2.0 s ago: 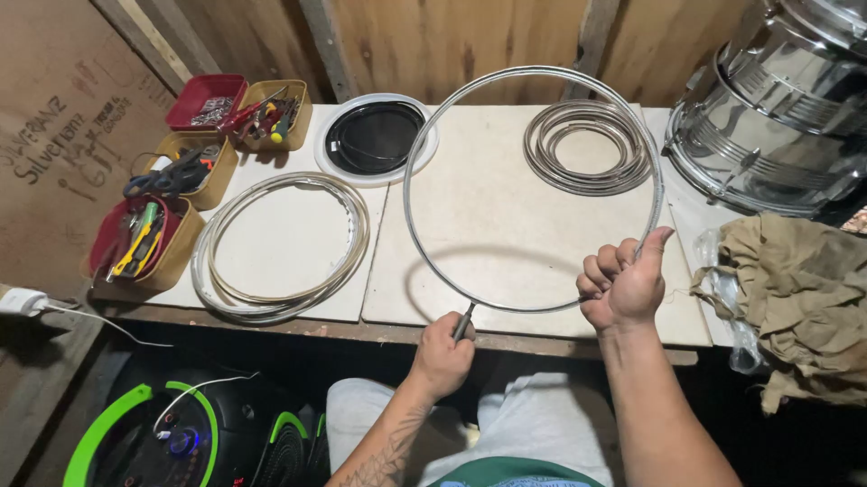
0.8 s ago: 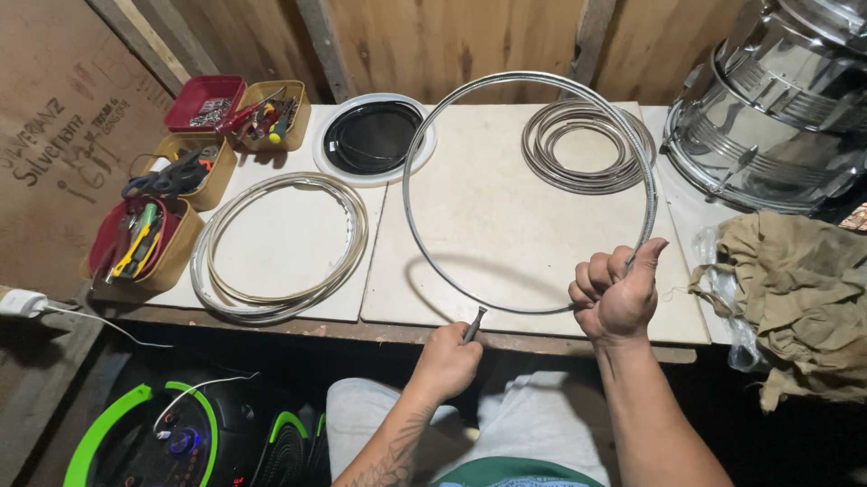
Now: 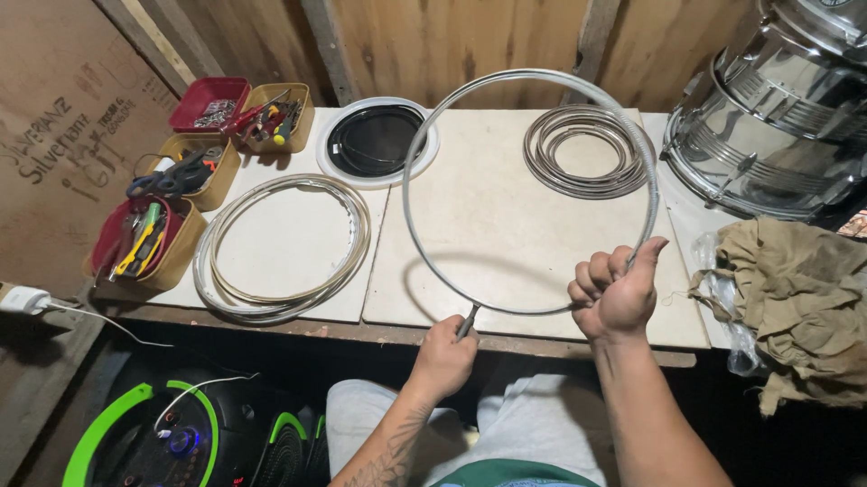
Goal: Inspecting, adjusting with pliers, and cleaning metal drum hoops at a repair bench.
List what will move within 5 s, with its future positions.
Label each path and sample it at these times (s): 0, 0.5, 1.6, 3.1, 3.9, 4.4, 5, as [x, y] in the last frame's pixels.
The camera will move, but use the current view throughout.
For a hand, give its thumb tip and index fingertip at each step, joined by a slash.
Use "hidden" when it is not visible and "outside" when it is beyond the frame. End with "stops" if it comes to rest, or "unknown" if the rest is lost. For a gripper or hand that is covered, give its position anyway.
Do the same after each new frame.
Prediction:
large silver drum hoop: [530, 191] [533, 189] [533, 188] [471, 235] [485, 236] stops
dark metal pliers: [465, 326] [469, 324] [475, 325] [443, 325] stops
left hand: [469, 339]/[473, 343] [468, 343]/[484, 335] [476, 342]/[487, 340] [445, 335]/[444, 338] [451, 339]/[448, 352] stops
right hand: [664, 239]/[623, 279] [668, 233]/[628, 274] [662, 240]/[623, 276] [608, 254]/[594, 261] [725, 287]/[761, 266] [745, 289]/[764, 267] [788, 298]/[833, 300]

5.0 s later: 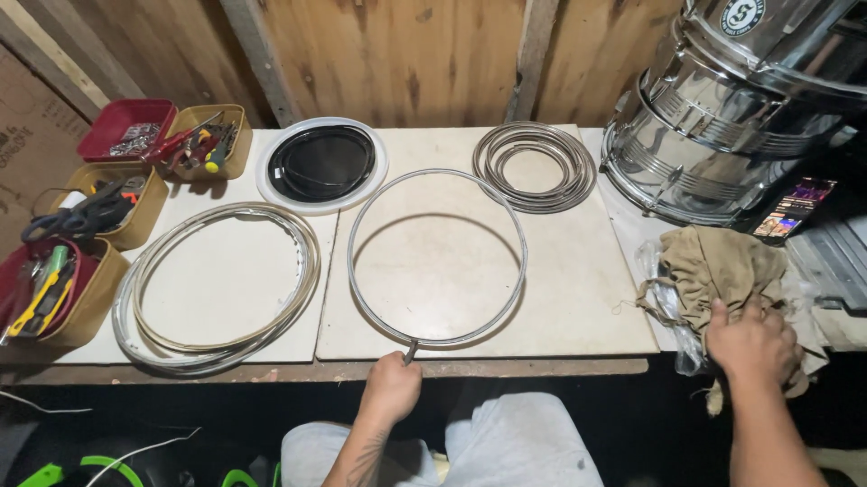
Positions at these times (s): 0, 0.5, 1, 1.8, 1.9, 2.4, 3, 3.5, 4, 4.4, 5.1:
large silver drum hoop: [436, 256] [435, 256] [440, 258] [441, 241] [440, 249] [446, 226] [482, 187] [504, 175] [502, 169] [494, 172] [480, 172]
dark metal pliers: [408, 356] [408, 356] [410, 356] [411, 372] [414, 375] [411, 360] [438, 314] [446, 299] [449, 298] [440, 300] [427, 311]
left hand: [410, 367]/[409, 380] [411, 366]/[411, 375] [412, 368]/[410, 369] [416, 388]/[418, 388] [419, 389]/[423, 393] [413, 377]/[418, 374] [446, 331]/[453, 331] [451, 311]/[453, 319] [451, 310]/[462, 314] [440, 313]/[446, 322] [434, 332]/[448, 326]
right hand: [720, 298]/[757, 297] [730, 305]/[752, 312] [579, 275]/[582, 272] [561, 235]/[543, 277] [553, 244]/[537, 283] [562, 229]/[546, 270] [601, 199]/[580, 241] [621, 188]/[599, 224] [618, 194]/[593, 232] [615, 199]/[589, 238] [609, 198]/[580, 240]

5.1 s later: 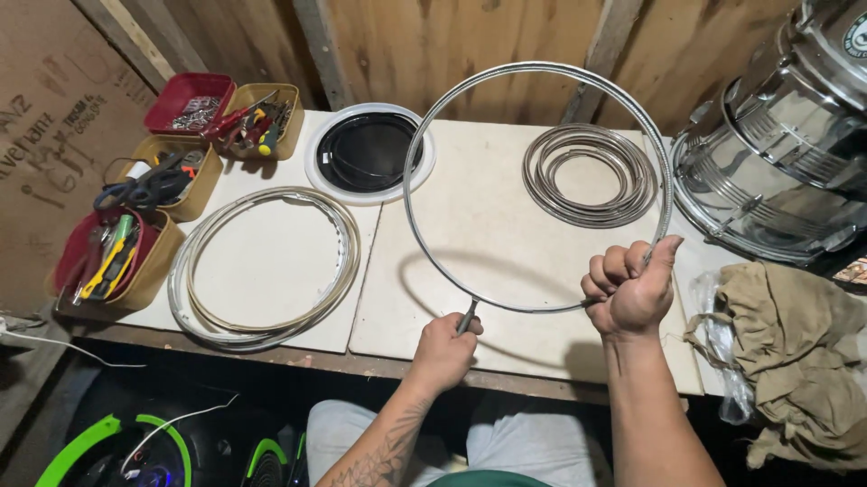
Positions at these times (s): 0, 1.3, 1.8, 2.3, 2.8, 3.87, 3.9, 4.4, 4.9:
dark metal pliers: [465, 321] [475, 323] [476, 325] [471, 327] [479, 324] [479, 325] [479, 325] [486, 326] [478, 322]
right hand: [679, 235]/[639, 274] [671, 240]/[633, 277] [675, 240]/[632, 275] [670, 239]/[628, 273] [666, 239]/[623, 276] [665, 243]/[622, 276] [665, 243]/[623, 276] [665, 246]/[621, 280] [654, 235]/[614, 273]

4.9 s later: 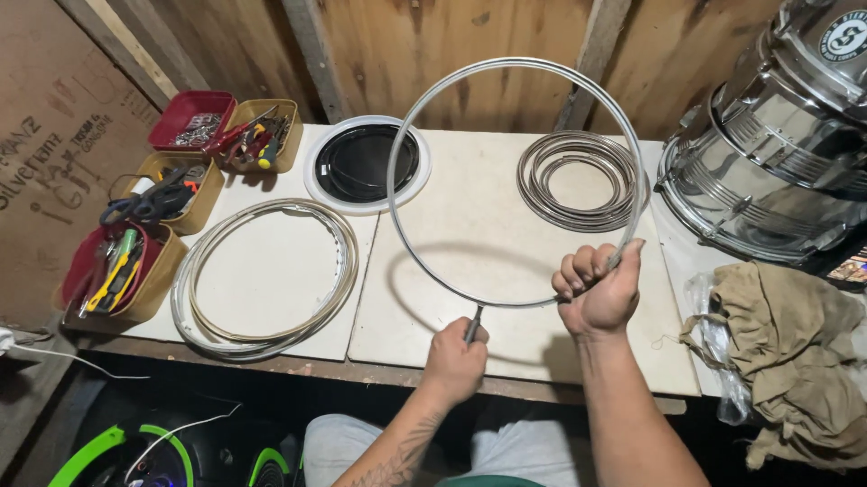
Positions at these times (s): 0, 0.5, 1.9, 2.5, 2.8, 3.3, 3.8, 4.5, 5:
large silver drum hoop: [515, 183] [535, 193] [530, 188] [521, 189] [520, 190] [528, 194] [523, 193] stops
dark metal pliers: [473, 327] [455, 327] [459, 327] [466, 330] [465, 326] [467, 329] stops
left hand: [475, 344]/[483, 344] [457, 346]/[469, 340] [459, 347]/[468, 348] [473, 354]/[487, 346] [471, 349]/[483, 345] [472, 352]/[487, 350] [479, 348]/[488, 349] [469, 350]/[485, 342] [475, 337]/[465, 351]
right hand: [639, 238]/[602, 276] [673, 232]/[640, 273] [662, 236]/[629, 273] [655, 237]/[621, 277] [652, 241]/[619, 281] [656, 241]/[624, 279] [650, 247]/[614, 285] [654, 244]/[614, 281] [650, 250]/[610, 286]

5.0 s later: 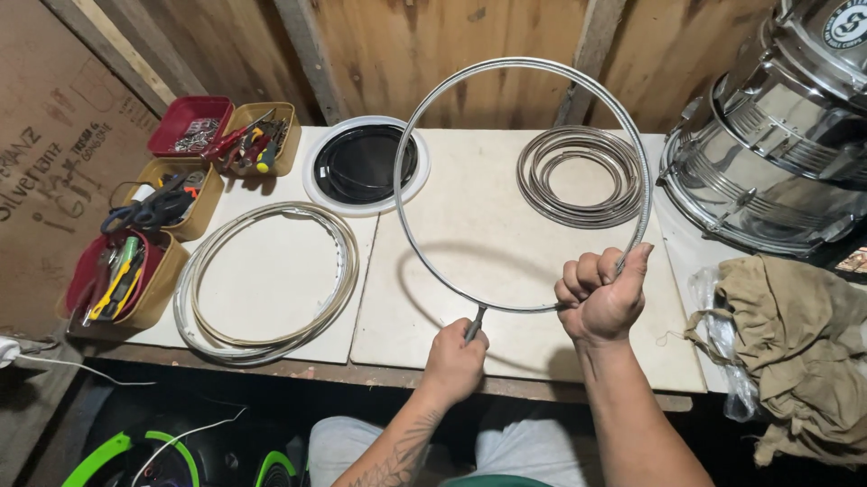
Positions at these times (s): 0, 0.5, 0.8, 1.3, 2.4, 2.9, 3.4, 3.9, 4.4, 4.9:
dark metal pliers: [474, 326] [453, 323] [457, 324] [459, 324] [460, 327] [468, 326] [466, 328] [477, 329] stops
left hand: [476, 336]/[467, 350] [451, 340]/[461, 337] [457, 348]/[473, 338] [459, 341]/[468, 345] [458, 345]/[466, 342] [473, 349]/[489, 341] [464, 346]/[470, 349] [475, 347]/[490, 341] [476, 350]/[491, 337] [483, 343]/[485, 352]
right hand: [651, 246]/[611, 283] [665, 240]/[625, 275] [672, 243]/[629, 284] [664, 247]/[622, 286] [668, 239]/[632, 278] [669, 241]/[625, 282] [670, 245]/[622, 281] [669, 248]/[621, 285] [671, 242]/[623, 279] [664, 251]/[615, 287]

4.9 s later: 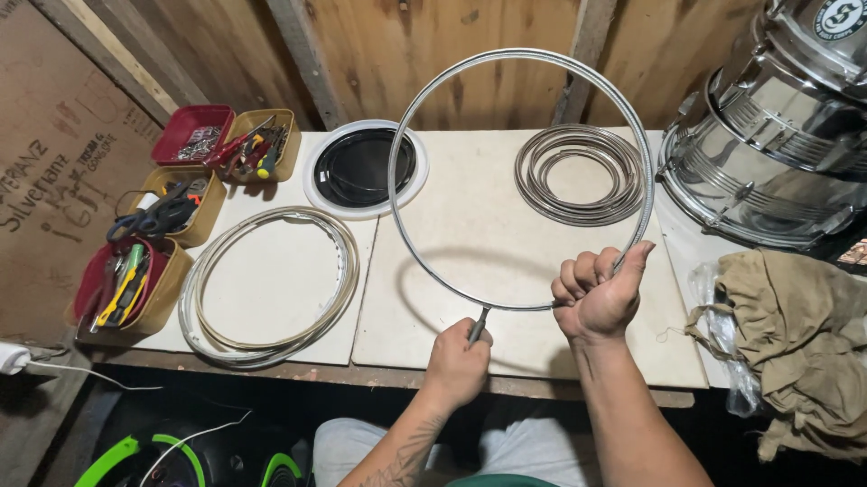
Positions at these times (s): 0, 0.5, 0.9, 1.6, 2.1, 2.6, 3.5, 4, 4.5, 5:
large silver drum hoop: [520, 179] [530, 178] [524, 180] [533, 180] [533, 185] [529, 201] [524, 280] [553, 274] [564, 283] [486, 271]
dark metal pliers: [478, 329] [481, 329] [483, 330] [449, 325] [464, 330] [465, 333] [441, 327] [420, 321] stops
left hand: [479, 341]/[481, 351] [481, 349]/[498, 339] [490, 339]/[492, 351] [447, 339]/[453, 343] [462, 348]/[477, 342] [464, 350]/[478, 349] [442, 342]/[433, 337] [417, 342]/[414, 324] [476, 327]/[479, 329] [373, 270]/[388, 266]
right hand: [653, 245]/[607, 282] [657, 247]/[609, 283] [653, 252]/[604, 287] [679, 235]/[631, 273] [674, 236]/[627, 277] [659, 236]/[620, 277] [601, 288]/[590, 303] [627, 295]/[625, 283] [659, 263]/[640, 248] [558, 335]/[558, 302]

